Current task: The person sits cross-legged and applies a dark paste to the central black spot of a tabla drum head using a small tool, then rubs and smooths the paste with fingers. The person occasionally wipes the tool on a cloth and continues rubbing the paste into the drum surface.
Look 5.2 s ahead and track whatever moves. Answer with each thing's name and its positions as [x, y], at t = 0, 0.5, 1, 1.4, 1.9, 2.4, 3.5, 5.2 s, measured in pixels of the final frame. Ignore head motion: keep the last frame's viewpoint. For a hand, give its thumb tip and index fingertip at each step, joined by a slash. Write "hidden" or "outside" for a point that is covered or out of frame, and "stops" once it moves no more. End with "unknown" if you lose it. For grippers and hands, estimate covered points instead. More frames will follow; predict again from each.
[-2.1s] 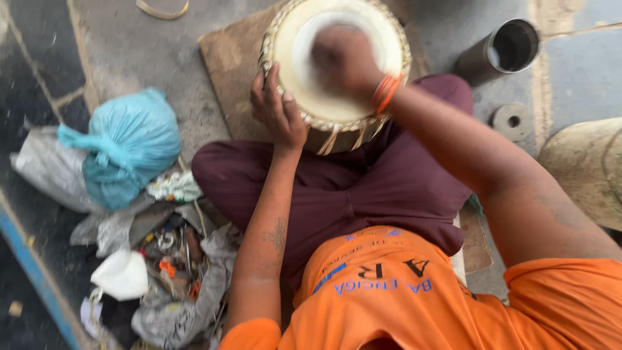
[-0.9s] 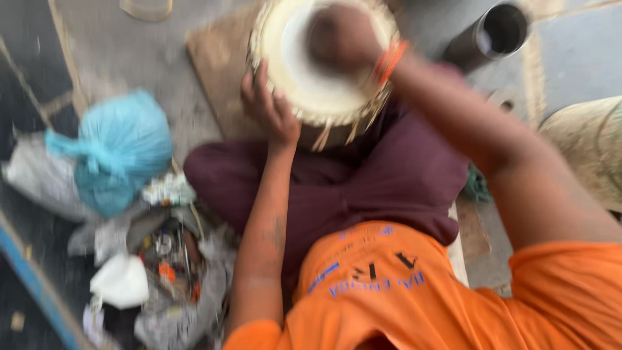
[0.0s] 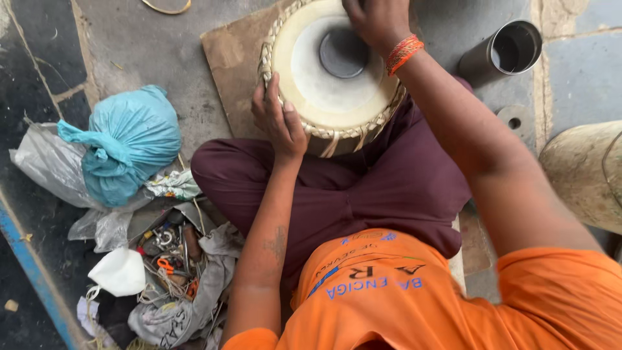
tabla drum with cream head and braided rim: [333, 66] [330, 65] [330, 68] [335, 61] [332, 67] [327, 49] [336, 60] [326, 56]
small dark rubbing stone: hidden [286, 83] [286, 80] [286, 78] [285, 76] hidden [304, 6] [284, 22]
left hand: [286, 103]/[275, 74] [286, 98]/[275, 71] [289, 102]/[274, 73] [291, 102]/[274, 72] [289, 100]/[268, 71] [290, 99]/[268, 69] [290, 103]/[266, 74] [286, 108]/[258, 80]
right hand: [338, 20]/[348, 21] [306, 50]/[305, 42] [305, 18]/[311, 19] [307, 15]/[314, 17] [293, 35]/[296, 33] [293, 54]/[293, 48] [297, 20]/[299, 16] [294, 37]/[291, 34]

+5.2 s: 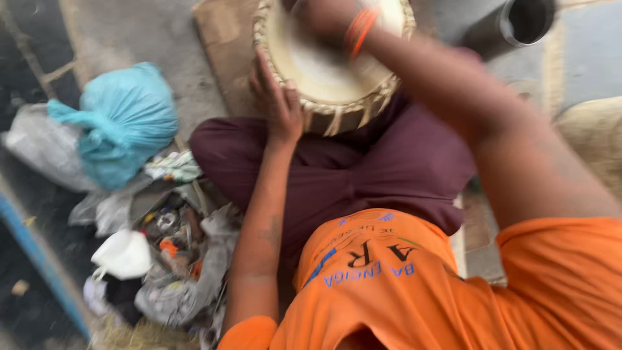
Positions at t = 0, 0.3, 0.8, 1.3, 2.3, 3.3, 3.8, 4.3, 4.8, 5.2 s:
tabla drum with cream head and braided rim: [334, 41] [340, 45] [336, 60] [345, 56] [328, 67] [285, 57] [283, 59] [284, 56] [287, 57] [280, 53]
small dark rubbing stone: [291, 5] outside outside outside hidden hidden hidden hidden hidden hidden
left hand: [293, 95]/[264, 66] [294, 98]/[266, 69] [288, 99]/[261, 71] [294, 89]/[268, 58] [289, 110]/[266, 82] [295, 30]/[288, 34] outside/[255, 9] outside/[271, 5] outside [271, 1]/outside
right hand: [301, 21]/[298, 18] [307, 16]/[308, 12] [352, 8]/[354, 1] [330, 20]/[334, 3] outside [337, 61]/[342, 18] [337, 59]/[335, 20] [340, 55]/[340, 14] [339, 63]/[336, 26] [342, 61]/[337, 26]

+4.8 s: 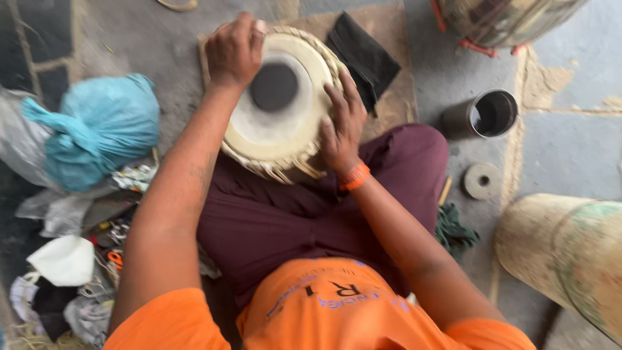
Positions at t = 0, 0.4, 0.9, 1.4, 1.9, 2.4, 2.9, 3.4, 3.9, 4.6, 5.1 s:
tabla drum with cream head and braided rim: [278, 99] [272, 94] [276, 101] [275, 111] [281, 103] [293, 112] [302, 102] [305, 108] [302, 108] [303, 111] [297, 100]
left hand: [270, 32]/[260, 39] [276, 47]/[271, 40] [286, 38]/[284, 40] [302, 29]/[300, 27] [320, 17]/[317, 19] [311, 49]/[306, 56] [313, 58]/[304, 61] [300, 47]/[293, 55] [318, 73]/[313, 72] [293, 55]/[294, 52] [290, 41]/[285, 46]
right hand: [324, 115]/[328, 83] [327, 114]/[329, 83] [332, 122]/[336, 88] [331, 126]/[343, 86] [339, 121]/[350, 81] [352, 125]/[362, 89] [348, 78]/[362, 48] [341, 73]/[348, 45] [341, 73]/[351, 42] [353, 73]/[347, 49] [355, 73]/[345, 46]

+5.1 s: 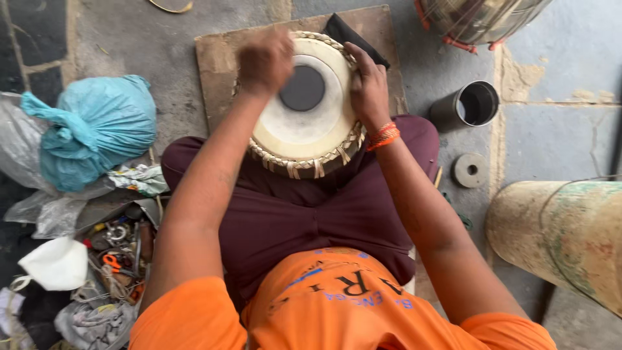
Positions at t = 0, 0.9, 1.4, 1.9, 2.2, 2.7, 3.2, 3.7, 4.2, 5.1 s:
tabla drum with cream head and braided rim: [299, 102] [291, 98] [287, 101] [294, 95] [289, 95] [297, 100] [294, 86] [292, 94] [297, 80] [296, 102]
left hand: [292, 45]/[286, 49] [291, 60]/[286, 58] [286, 42]/[282, 42] [290, 51]/[286, 50] [279, 50]/[277, 52] [283, 58]/[277, 59] [272, 51]/[268, 53] [268, 45]/[270, 42] [277, 43]/[272, 45] [276, 40]/[277, 36]
right hand: [356, 74]/[346, 48] [348, 68]/[341, 44] [349, 73]/[341, 46] [349, 73]/[344, 45] [350, 71]/[346, 46] [353, 75]/[351, 54] [350, 69]/[349, 49] [336, 84]/[345, 56] [352, 84]/[358, 59] [349, 91]/[355, 64]

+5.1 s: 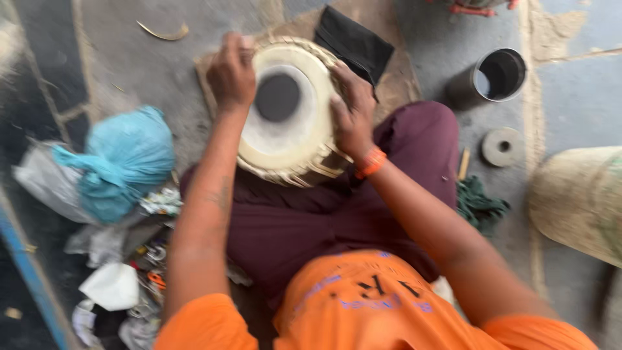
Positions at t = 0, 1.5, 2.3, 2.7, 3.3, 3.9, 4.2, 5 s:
tabla drum with cream head and braided rim: [282, 109] [294, 108] [299, 92] [307, 97] [307, 98] [305, 87] stops
left hand: [258, 45]/[259, 41] [319, 37]/[311, 51] [284, 122]/[251, 102] [290, 119]/[261, 96] [285, 114]/[263, 88] [281, 109]/[257, 82] [281, 112]/[259, 84] [280, 114]/[255, 86]
right hand: [335, 88]/[338, 57] [356, 97]/[361, 68] [286, 84]/[301, 79] [286, 77]/[297, 74] [281, 94]/[302, 94] [307, 57]/[326, 60] [316, 52]/[336, 57] [307, 71]/[314, 65]

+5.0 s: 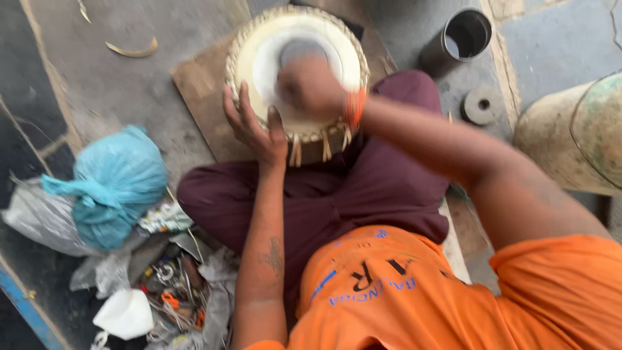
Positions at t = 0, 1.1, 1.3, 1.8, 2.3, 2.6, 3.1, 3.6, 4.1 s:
right hand: [294, 64]/[300, 57] [294, 50]/[300, 47] [293, 36]/[313, 40] [293, 57]/[302, 51] [292, 41]/[304, 42] [288, 37]/[303, 41] [283, 70]/[289, 62] [290, 37]/[301, 42] [276, 65]/[275, 50]

